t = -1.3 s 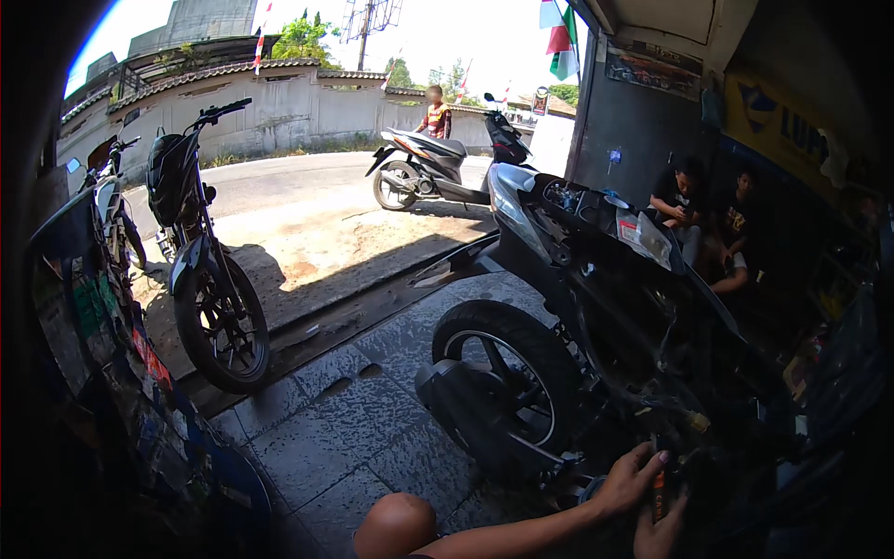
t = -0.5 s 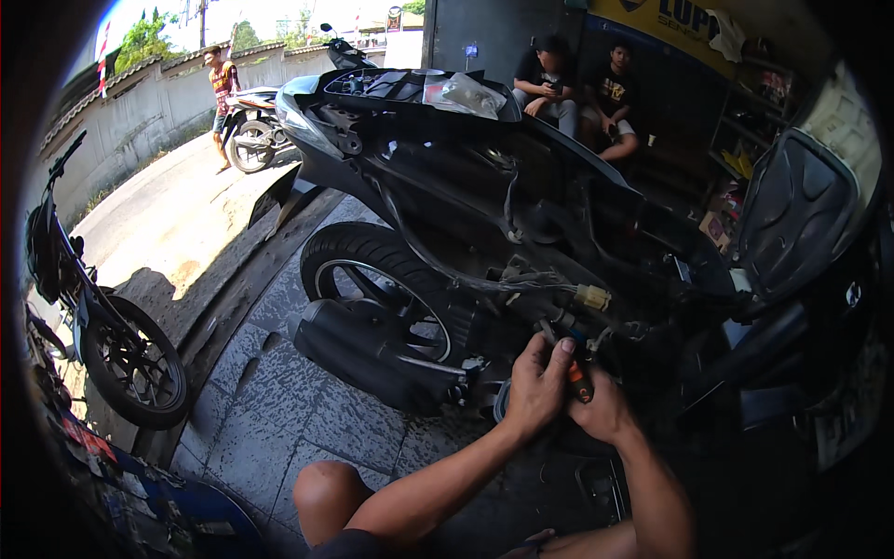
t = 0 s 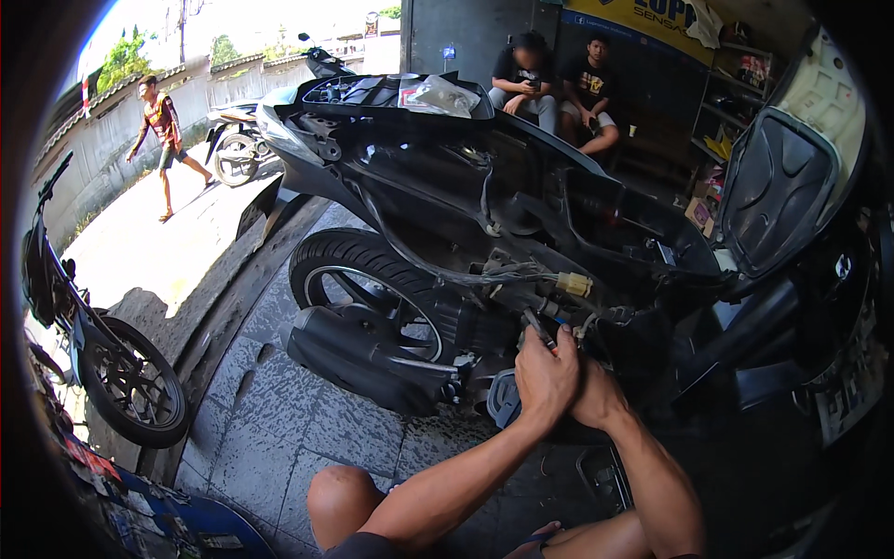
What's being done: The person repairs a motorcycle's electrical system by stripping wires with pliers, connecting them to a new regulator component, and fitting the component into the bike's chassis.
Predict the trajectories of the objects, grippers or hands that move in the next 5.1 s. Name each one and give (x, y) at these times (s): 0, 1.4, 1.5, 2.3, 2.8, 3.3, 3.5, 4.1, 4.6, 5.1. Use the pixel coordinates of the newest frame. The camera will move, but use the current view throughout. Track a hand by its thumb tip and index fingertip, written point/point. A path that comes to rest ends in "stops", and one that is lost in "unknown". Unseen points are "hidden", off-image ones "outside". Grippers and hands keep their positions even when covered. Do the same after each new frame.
black finned regulator with white connector: hidden hidden hidden (522, 409) (526, 370) (544, 327) (542, 327) (545, 323) stops
left hand: (565, 325)/(551, 331) (572, 321)/(573, 334) (567, 329)/(568, 337) (530, 430)/(501, 380) (545, 374)/(514, 351) (553, 322)/(545, 338) (550, 328)/(545, 338) (559, 327)/(549, 323) (552, 335)/(545, 327) (546, 339)/(529, 316)
right hand: (551, 381)/(548, 358) (563, 380)/(588, 353) (566, 381)/(587, 353) (632, 525)/(635, 517) (684, 457)/(689, 441) (553, 348)/(542, 356) (558, 343)/(545, 352) (568, 338)/(548, 333) (576, 335)/(547, 337) (564, 345)/(556, 342)

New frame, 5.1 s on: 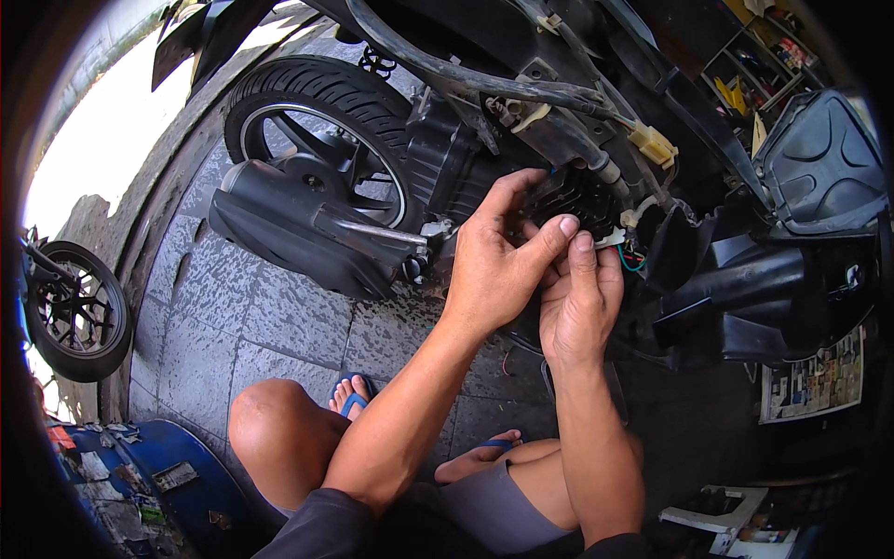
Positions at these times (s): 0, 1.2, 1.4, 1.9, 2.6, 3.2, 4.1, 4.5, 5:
black finned regulator with white connector: (574, 200) (580, 199) (579, 197) (591, 202) (598, 208) (584, 208) (575, 192) stops
left hand: (569, 219)/(543, 182) (393, 213)/(437, 198) (384, 221)/(429, 209) (498, 261)/(514, 264) (509, 273)/(517, 281) (535, 214)/(526, 174) (571, 195)/(552, 163) (573, 201)/(559, 168) (579, 202)/(565, 171)
right hand: (591, 233)/(576, 225) (595, 220)/(592, 222) (603, 221)/(595, 216) (613, 226)/(601, 221) (615, 231)/(609, 228) (600, 228)/(594, 221) (586, 223)/(581, 213) (599, 231)/(590, 218) (604, 229)/(592, 215)

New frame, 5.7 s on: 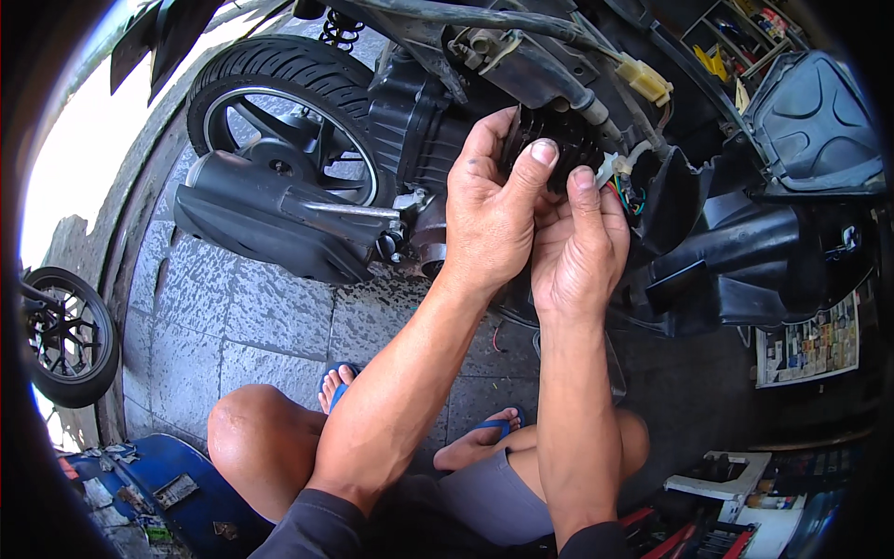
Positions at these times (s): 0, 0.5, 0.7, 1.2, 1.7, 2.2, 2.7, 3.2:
black finned regulator with white connector: (555, 144) (546, 148) (550, 149) (557, 154) (601, 171) (583, 169) (563, 158) (516, 150)
left hand: (550, 140)/(535, 115) (408, 151)/(429, 142) (398, 165)/(422, 163) (388, 188)/(411, 187) (521, 272)/(536, 271) (547, 205)/(508, 137) (557, 167)/(560, 144) (507, 155)/(496, 132)
right hand: (586, 167)/(572, 156) (578, 166)/(571, 167) (580, 169)/(576, 170) (596, 172)/(583, 169) (629, 191)/(612, 172) (628, 201)/(609, 177) (598, 186)/(589, 173) (681, 383)/(671, 359)

